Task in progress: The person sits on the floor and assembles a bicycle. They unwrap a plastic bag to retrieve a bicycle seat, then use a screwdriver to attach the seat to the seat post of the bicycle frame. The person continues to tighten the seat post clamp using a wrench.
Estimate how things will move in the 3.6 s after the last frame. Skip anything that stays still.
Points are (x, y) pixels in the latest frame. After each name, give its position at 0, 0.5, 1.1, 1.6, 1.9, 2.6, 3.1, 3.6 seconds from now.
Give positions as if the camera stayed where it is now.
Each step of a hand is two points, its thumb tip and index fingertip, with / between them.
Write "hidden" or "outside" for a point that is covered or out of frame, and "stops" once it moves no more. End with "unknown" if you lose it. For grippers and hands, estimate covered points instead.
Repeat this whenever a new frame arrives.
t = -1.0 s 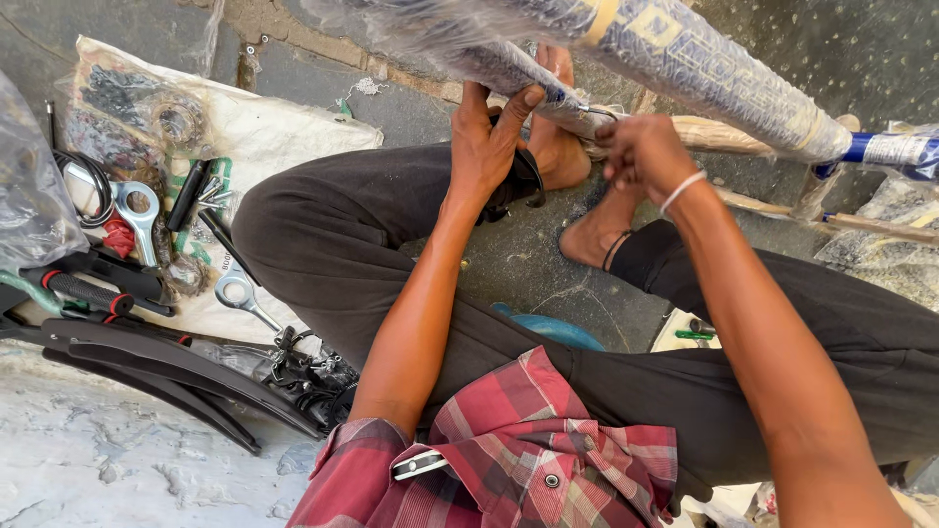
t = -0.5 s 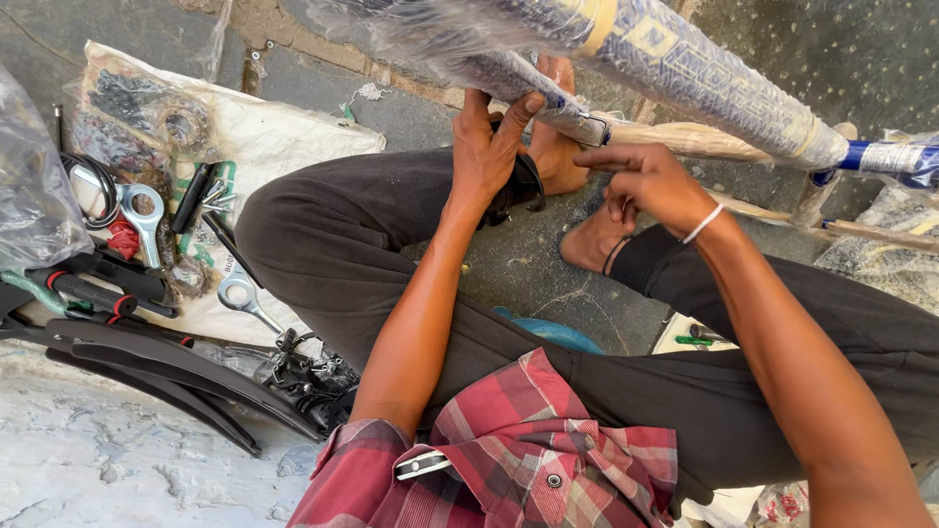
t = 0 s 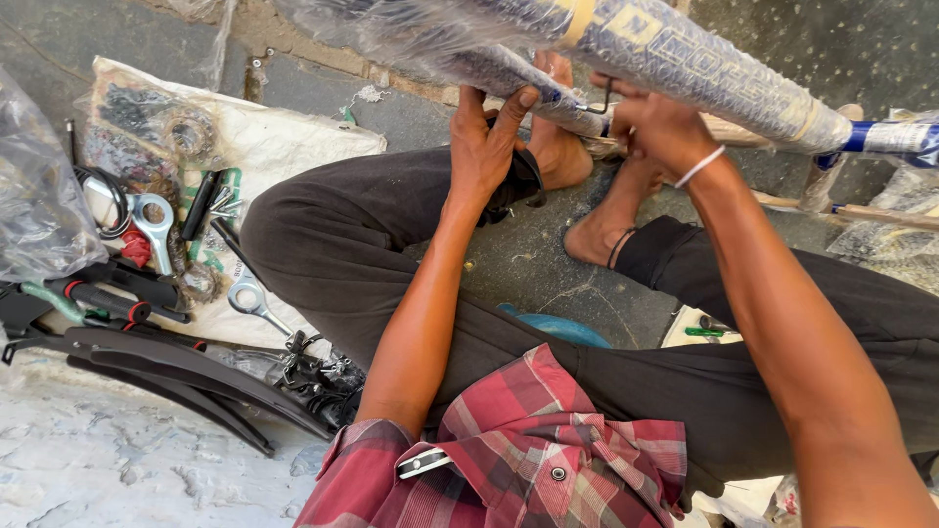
small L-shaped hex key: (603, 103) (598, 108) (593, 112) (602, 116) (589, 109) (597, 120) (601, 116) (579, 109)
right hand: (622, 126)/(604, 93) (619, 87)/(610, 128) (608, 128)/(610, 130) (622, 114)/(607, 154) (592, 99)/(589, 109) (592, 131)/(591, 143) (621, 107)/(602, 147) (592, 114)/(588, 107)

